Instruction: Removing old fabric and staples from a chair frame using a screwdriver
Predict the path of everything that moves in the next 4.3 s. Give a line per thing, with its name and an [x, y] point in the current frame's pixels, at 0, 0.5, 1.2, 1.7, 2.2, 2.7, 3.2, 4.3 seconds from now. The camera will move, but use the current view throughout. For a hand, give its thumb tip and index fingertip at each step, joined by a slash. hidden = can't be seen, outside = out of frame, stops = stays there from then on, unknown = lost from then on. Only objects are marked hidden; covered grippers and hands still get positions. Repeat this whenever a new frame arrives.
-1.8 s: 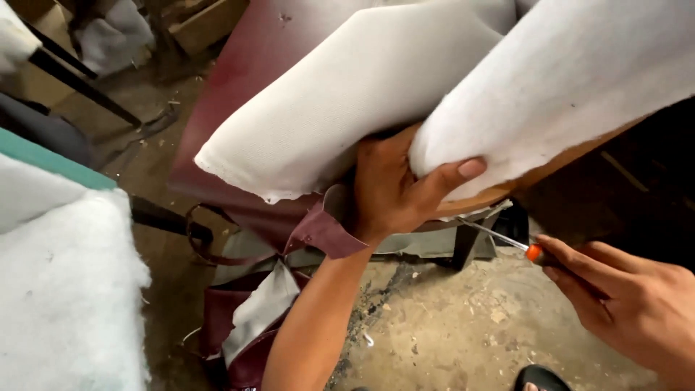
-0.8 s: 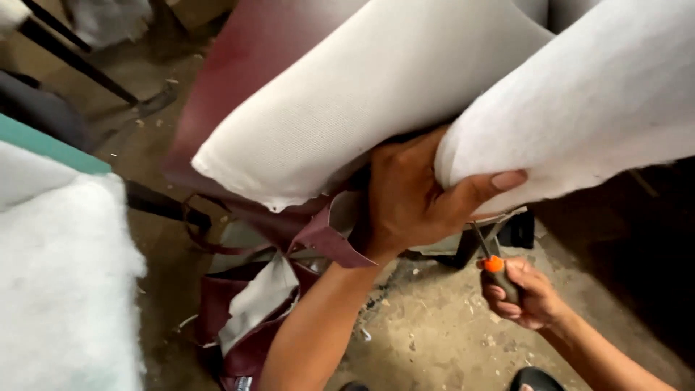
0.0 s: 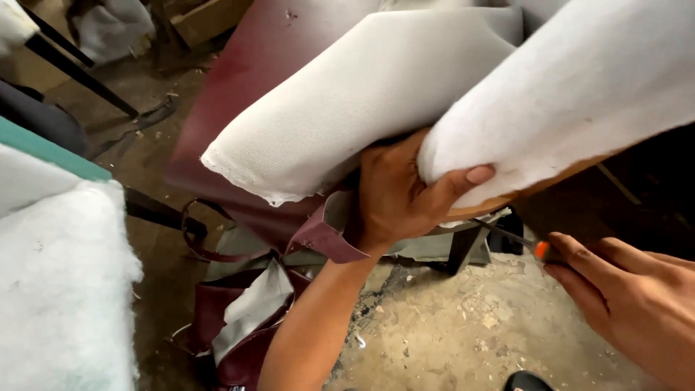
orange and grey screwdriver: [541, 251] [519, 262] [556, 250] [560, 244] [504, 265] [519, 268] [518, 266] [505, 263]
wooden chair with white padding and maroon cover: [440, 103] [424, 109] [451, 104] [436, 108] [461, 102] [435, 115] [425, 129] [412, 136]
left hand: [488, 170]/[432, 179] [477, 166]/[460, 155] [485, 167]/[445, 169] [486, 165]/[455, 163] [481, 164]/[454, 131] [449, 224]/[464, 227] [448, 215]/[449, 225] [451, 208]/[465, 209]
right hand: [553, 267]/[554, 232] [533, 266]/[521, 266] [568, 268]/[565, 234] [563, 259]/[572, 248] [518, 260]/[501, 282] [538, 265]/[516, 299] [532, 277]/[533, 260] [516, 270]/[516, 253]

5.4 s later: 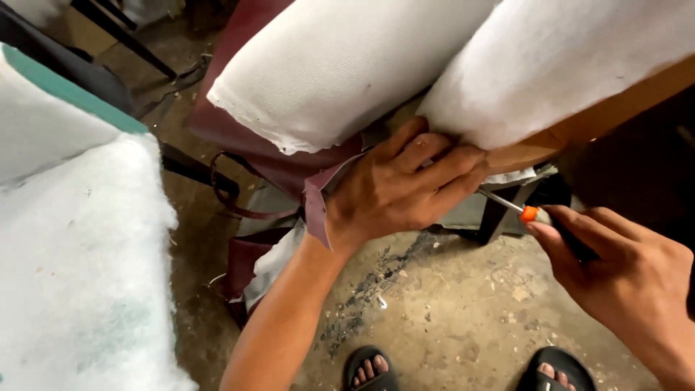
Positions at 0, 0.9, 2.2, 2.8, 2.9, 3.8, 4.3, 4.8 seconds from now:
orange and grey screwdriver: [529, 215] [578, 262] [604, 209] [553, 213] [592, 226] [567, 216] [538, 231] [573, 209]
wooden chair with white padding and maroon cover: [440, 71] [447, 62] [441, 68] [451, 66] [451, 66] [425, 68] [450, 55] [433, 66]
left hand: [476, 159]/[484, 160] [485, 179]/[492, 177] [486, 153]/[445, 103] [460, 141]/[449, 95] [484, 148]/[448, 94] [485, 141]/[460, 69] [480, 182]/[449, 73] [474, 193]/[462, 73]
right hand: [533, 220]/[547, 210] [592, 265]/[593, 300] [628, 235]/[623, 190] [564, 224]/[544, 206] [595, 245]/[601, 219] [576, 224]/[580, 198] [557, 234]/[526, 238] [584, 230]/[581, 189]

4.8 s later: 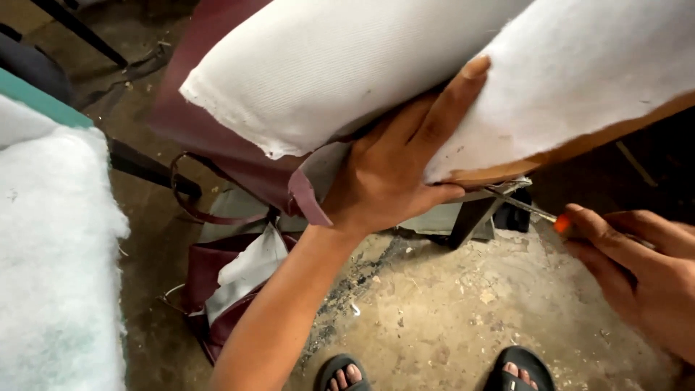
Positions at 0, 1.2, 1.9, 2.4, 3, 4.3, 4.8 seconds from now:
orange and grey screwdriver: [561, 224] [535, 231] [568, 233] [557, 229] [507, 219] [533, 239] [512, 238]
wooden chair with white padding and maroon cover: [434, 76] [415, 86] [420, 81] [421, 80] [400, 102] [433, 81] [435, 79]
left hand: [466, 206]/[476, 85] [480, 186]/[479, 91] [464, 182]/[474, 89] [455, 193]/[473, 99] [479, 194]/[468, 93] [466, 174]/[463, 79] [474, 196]/[458, 81]
right hand: [572, 244]/[569, 204] [542, 244]/[541, 219] [575, 257]/[579, 214] [568, 250]/[569, 213] [511, 227]/[511, 208] [534, 256]/[540, 232] [528, 235]/[502, 257]

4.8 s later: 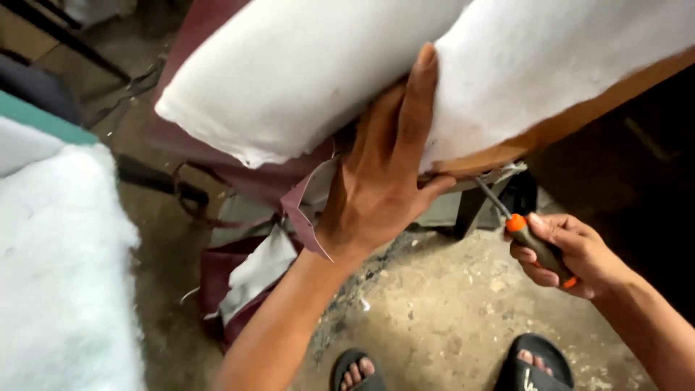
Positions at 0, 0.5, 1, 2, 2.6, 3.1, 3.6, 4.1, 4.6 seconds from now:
orange and grey screwdriver: [515, 224] [544, 226] [553, 227] [533, 220] [546, 224] [499, 235] [568, 255] [615, 210] [599, 181]
wooden chair with white padding and maroon cover: [413, 71] [411, 89] [417, 90] [423, 101] [424, 81] [443, 53] [497, 11] [500, 14] [484, 30]
left hand: [468, 185]/[428, 71] [506, 163]/[508, 174] [508, 141]/[529, 143] [514, 139]/[453, 79] [502, 142]/[452, 78] [466, 163]/[496, 122] [547, 157]/[580, 156] [524, 166]/[537, 169] [523, 173]/[523, 167]
right hand: [531, 220]/[506, 243] [550, 213]/[551, 250] [560, 242]/[558, 210] [549, 230]/[544, 200] [554, 241]/[560, 203] [511, 226]/[484, 244] [580, 263]/[564, 284] [629, 245]/[627, 206] [629, 186]/[598, 184]

